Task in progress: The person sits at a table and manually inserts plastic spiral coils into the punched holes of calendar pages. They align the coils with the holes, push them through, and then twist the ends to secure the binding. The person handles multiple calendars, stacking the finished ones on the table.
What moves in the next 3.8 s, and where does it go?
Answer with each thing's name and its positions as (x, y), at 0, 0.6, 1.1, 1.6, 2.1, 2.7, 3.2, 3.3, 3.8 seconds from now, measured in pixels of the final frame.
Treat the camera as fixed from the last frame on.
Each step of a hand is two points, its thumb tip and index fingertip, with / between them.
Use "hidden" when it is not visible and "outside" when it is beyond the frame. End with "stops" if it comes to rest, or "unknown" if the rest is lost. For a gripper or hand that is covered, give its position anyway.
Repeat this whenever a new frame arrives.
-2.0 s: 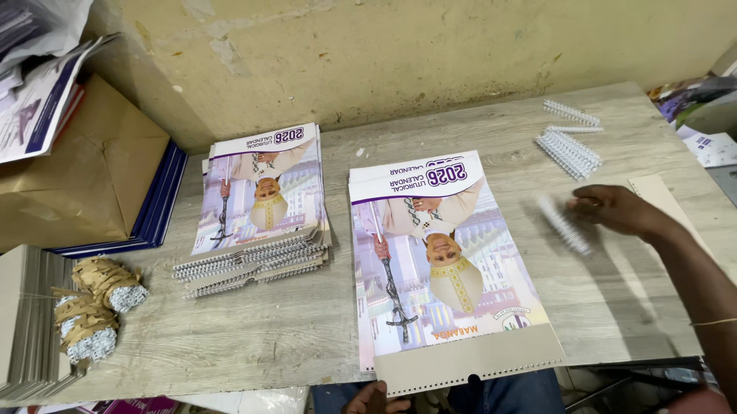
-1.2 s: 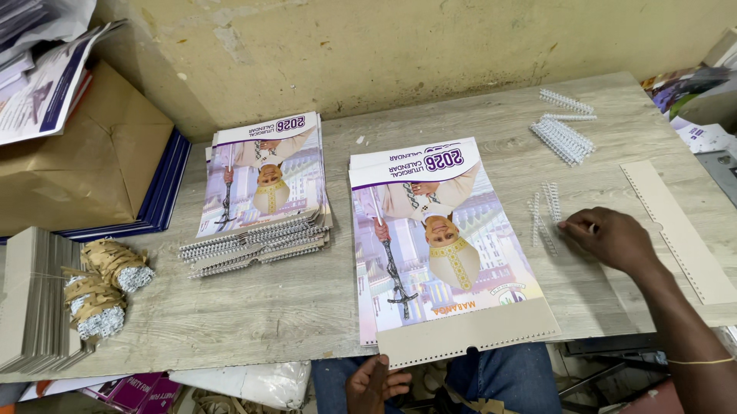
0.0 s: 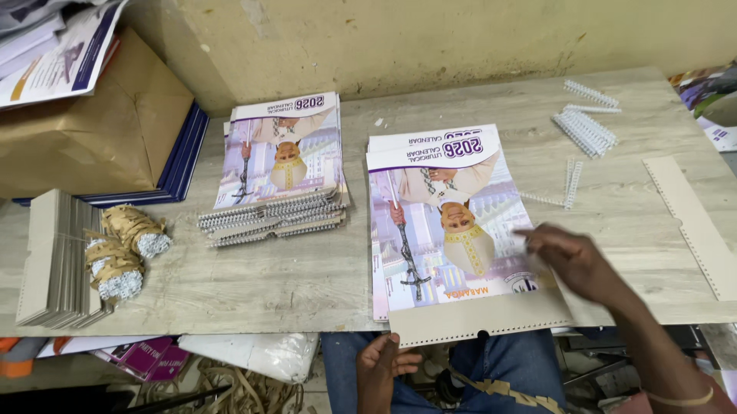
white binding coil: (524, 233) (425, 348) (427, 341) (434, 336) (438, 337) (443, 337) (441, 338) (439, 343) (429, 341)
white binding coil: (541, 199) (541, 199) (541, 199) (541, 199) (541, 199) (558, 193) (569, 189) (588, 185) (520, 342)
left hand: (395, 335)/(397, 329) (398, 332)/(404, 342) (409, 339)/(414, 332) (407, 336)/(410, 331) (410, 338)/(412, 328) (423, 330)/(428, 339) (447, 331)/(459, 337) (447, 330)/(459, 336) (474, 327)/(483, 333)
right hand: (540, 242)/(516, 235) (424, 353)/(414, 352) (417, 349)/(419, 344) (439, 338)/(439, 346) (458, 327)/(463, 352) (533, 201)/(537, 187) (555, 185)/(554, 199) (590, 179)/(576, 194) (512, 336)/(503, 359)

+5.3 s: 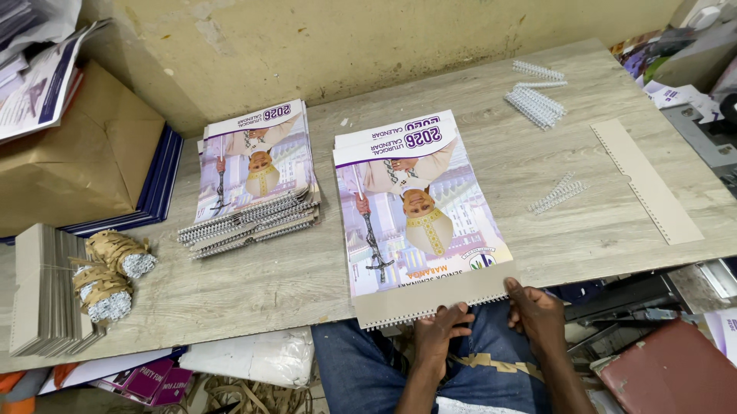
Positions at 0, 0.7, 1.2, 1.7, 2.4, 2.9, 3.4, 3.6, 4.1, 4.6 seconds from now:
2026 calendar with cardboard header: (417, 224) (415, 212) (240, 173) (247, 170) stops
2026 liturgical calendar: hidden hidden (408, 200) (408, 200) (413, 202) (412, 200) (416, 230) stops
punched cardboard strip: (646, 181) (646, 181) (646, 181) (646, 181) (646, 181) (646, 181) (646, 181) (633, 172) (629, 174) (639, 203)
white binding coil: (400, 321) (372, 323) (185, 224) hidden hidden hidden hidden hidden hidden hidden
white binding coil: (481, 300) (481, 320) (267, 208) hidden hidden hidden hidden hidden hidden hidden
left hand: (463, 303)/(466, 307) (376, 312)/(378, 336) (198, 214)/(206, 227) (255, 213)/(255, 242) (460, 280)/(452, 264) (381, 311)/(421, 321) (374, 314)/(375, 313) stops
right hand: (508, 281)/(510, 303) (483, 307)/(470, 341) (270, 196)/(284, 207) (312, 212)/(315, 200) (535, 277)/(522, 271) (464, 256)/(456, 296) (615, 210)/(641, 214) (647, 205)/(656, 212) (647, 201)/(654, 209) (641, 289)/(638, 230)

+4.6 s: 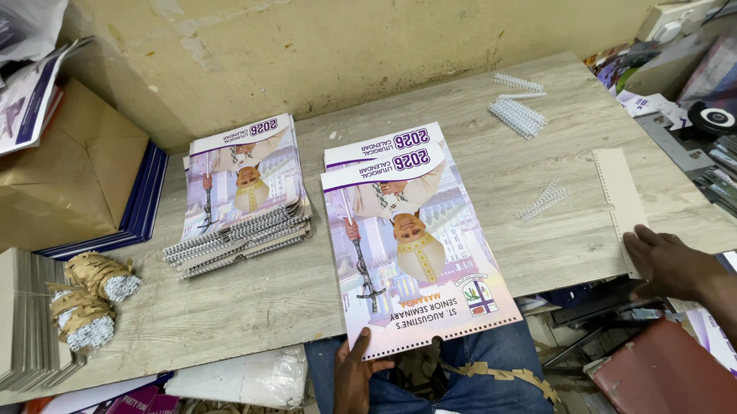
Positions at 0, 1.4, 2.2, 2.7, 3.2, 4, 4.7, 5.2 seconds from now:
punched cardboard strip: (625, 210) (425, 319) (424, 326) (435, 321) (437, 318) (438, 311) (421, 318) (420, 316)
white binding coil: hidden hidden hidden (565, 158) (568, 167) (477, 324) (409, 350) (412, 343)
left hand: (367, 330)/(372, 325) (345, 339)/(362, 337) (351, 343)/(363, 341) (355, 342)/(359, 339) (356, 343)/(362, 341) (366, 339)/(375, 336) (367, 337)/(382, 332) (385, 348)/(383, 332)
right hand: (631, 293)/(625, 236) (536, 325)/(478, 286) (515, 267)/(489, 241) (555, 163)/(553, 161) (562, 175)/(554, 170) (451, 323)/(450, 342) (388, 356)/(388, 357) (400, 350)/(428, 361)

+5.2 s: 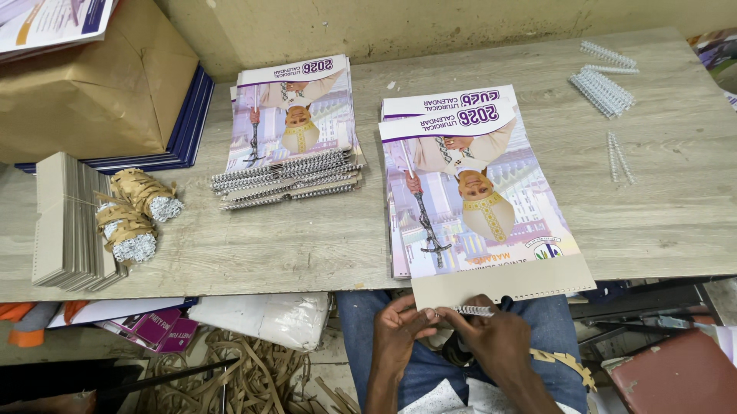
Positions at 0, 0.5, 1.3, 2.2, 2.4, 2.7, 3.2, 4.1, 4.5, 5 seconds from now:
2026 liturgical calendar: (476, 204) (477, 202) (467, 198) stops
punched cardboard strip: (502, 283) (504, 281) (492, 278) (480, 281) (480, 285) (483, 284) (476, 285) (479, 286) (477, 283) (471, 284)
white binding coil: (461, 310) (463, 306) (453, 306) (438, 306) (438, 311) (441, 312) (436, 309) (438, 309) (434, 305) (423, 303)
white binding coil: (623, 159) (623, 159) (623, 159) (635, 122) (624, 174) (605, 163) (540, 255) (525, 297) (531, 295) (516, 297)
white binding coil: (611, 156) (611, 156) (611, 156) (640, 124) (658, 220) stops
left hand: (433, 310)/(428, 295) (435, 307)/(429, 297) (437, 299)/(444, 314) (435, 299)/(442, 306) (432, 299)/(445, 311) (454, 301)/(460, 313) (468, 291)/(473, 302) (485, 290)/(496, 303) (497, 295)/(496, 302) (491, 292)/(492, 300)
right hand: (446, 315)/(475, 330) (474, 301)/(474, 313) (486, 294)/(474, 313) (632, 148)/(631, 144) (642, 167)/(641, 168) (618, 173)/(633, 175) (557, 265)/(533, 237) (510, 302)/(507, 297) (504, 312)/(519, 328) (542, 282)/(540, 289)

